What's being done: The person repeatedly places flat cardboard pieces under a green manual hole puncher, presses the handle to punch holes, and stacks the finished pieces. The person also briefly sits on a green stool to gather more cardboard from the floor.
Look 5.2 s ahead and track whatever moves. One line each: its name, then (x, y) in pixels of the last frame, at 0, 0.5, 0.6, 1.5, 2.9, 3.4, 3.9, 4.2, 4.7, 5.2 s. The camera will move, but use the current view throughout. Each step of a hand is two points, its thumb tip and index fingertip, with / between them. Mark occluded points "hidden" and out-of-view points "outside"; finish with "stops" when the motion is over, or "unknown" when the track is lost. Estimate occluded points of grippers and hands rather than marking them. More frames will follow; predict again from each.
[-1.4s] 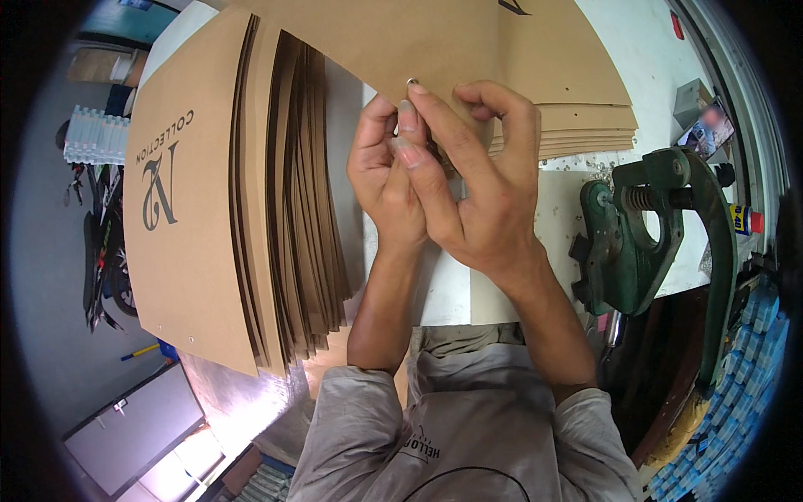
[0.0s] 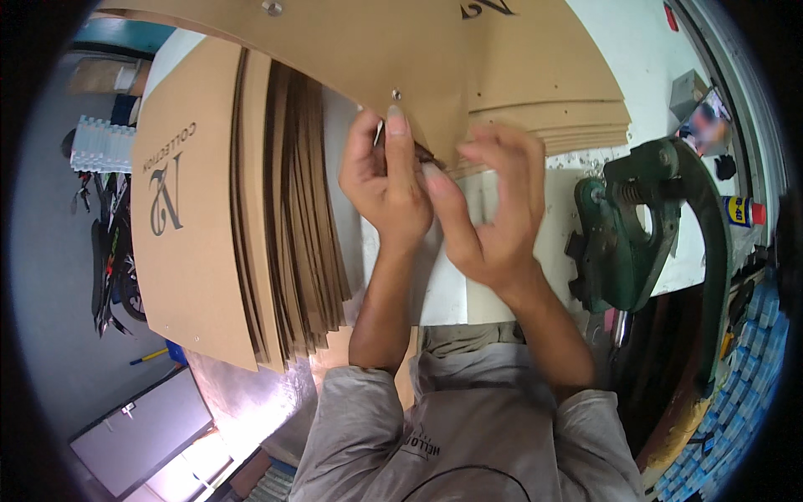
brown cardboard bag with NZ Collection logo: (370, 53) outside (243, 5) (178, 201) stops
brown cardboard bag with NZ Collection logo: (533, 44) (533, 44) (533, 44) (533, 44) (518, 43) (519, 52) (525, 90) (533, 106) (537, 99) (537, 89)
left hand: (395, 119)/(391, 98) (320, 116)/(308, 117) (220, 163)/(225, 150) (186, 330)/(189, 318) (496, 130)/(528, 116) (511, 144)/(537, 130) (550, 168)/(576, 155) (586, 203)/(584, 186) (582, 201)/(574, 180) (565, 194)/(568, 175)
right hand: (430, 178)/(455, 141) (494, 275)/(502, 264) (491, 278)/(499, 267) (644, 241)/(652, 225) (607, 212)/(608, 184) (600, 191)/(597, 173) (626, 168)/(611, 159) (637, 190)/(621, 176) (676, 214)/(674, 201) (724, 345)/(739, 271)

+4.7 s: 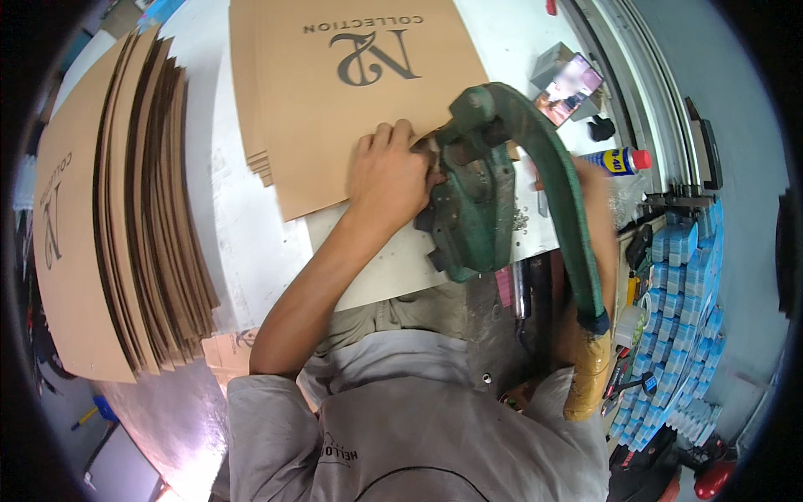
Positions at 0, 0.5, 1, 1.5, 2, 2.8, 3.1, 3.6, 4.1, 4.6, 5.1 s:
brown cardboard bag with NZ Collection logo: (366, 83) (352, 72) (352, 63) (366, 64) (403, 68) (421, 80) (412, 74) (299, 41) (293, 57) (338, 79) (361, 104)
left hand: (434, 177)/(424, 158) (415, 172)/(416, 154) (359, 187)/(364, 149) (357, 161)/(381, 127) (404, 163)/(417, 142) (441, 177)/(436, 154) (419, 165)/(420, 148) (261, 83)/(258, 81) (334, 141)/(331, 114) (371, 130)/(395, 110) (431, 172)/(435, 156)
right hand: (540, 174)/(538, 163) (607, 279)/(606, 199) (502, 206)/(500, 197) (482, 170)/(486, 156) (509, 148)/(485, 148) (494, 360)/(479, 284) (564, 187)/(559, 169) (507, 178)/(511, 173) (467, 165)/(466, 157) (478, 146)/(473, 135) (487, 169)/(481, 164)

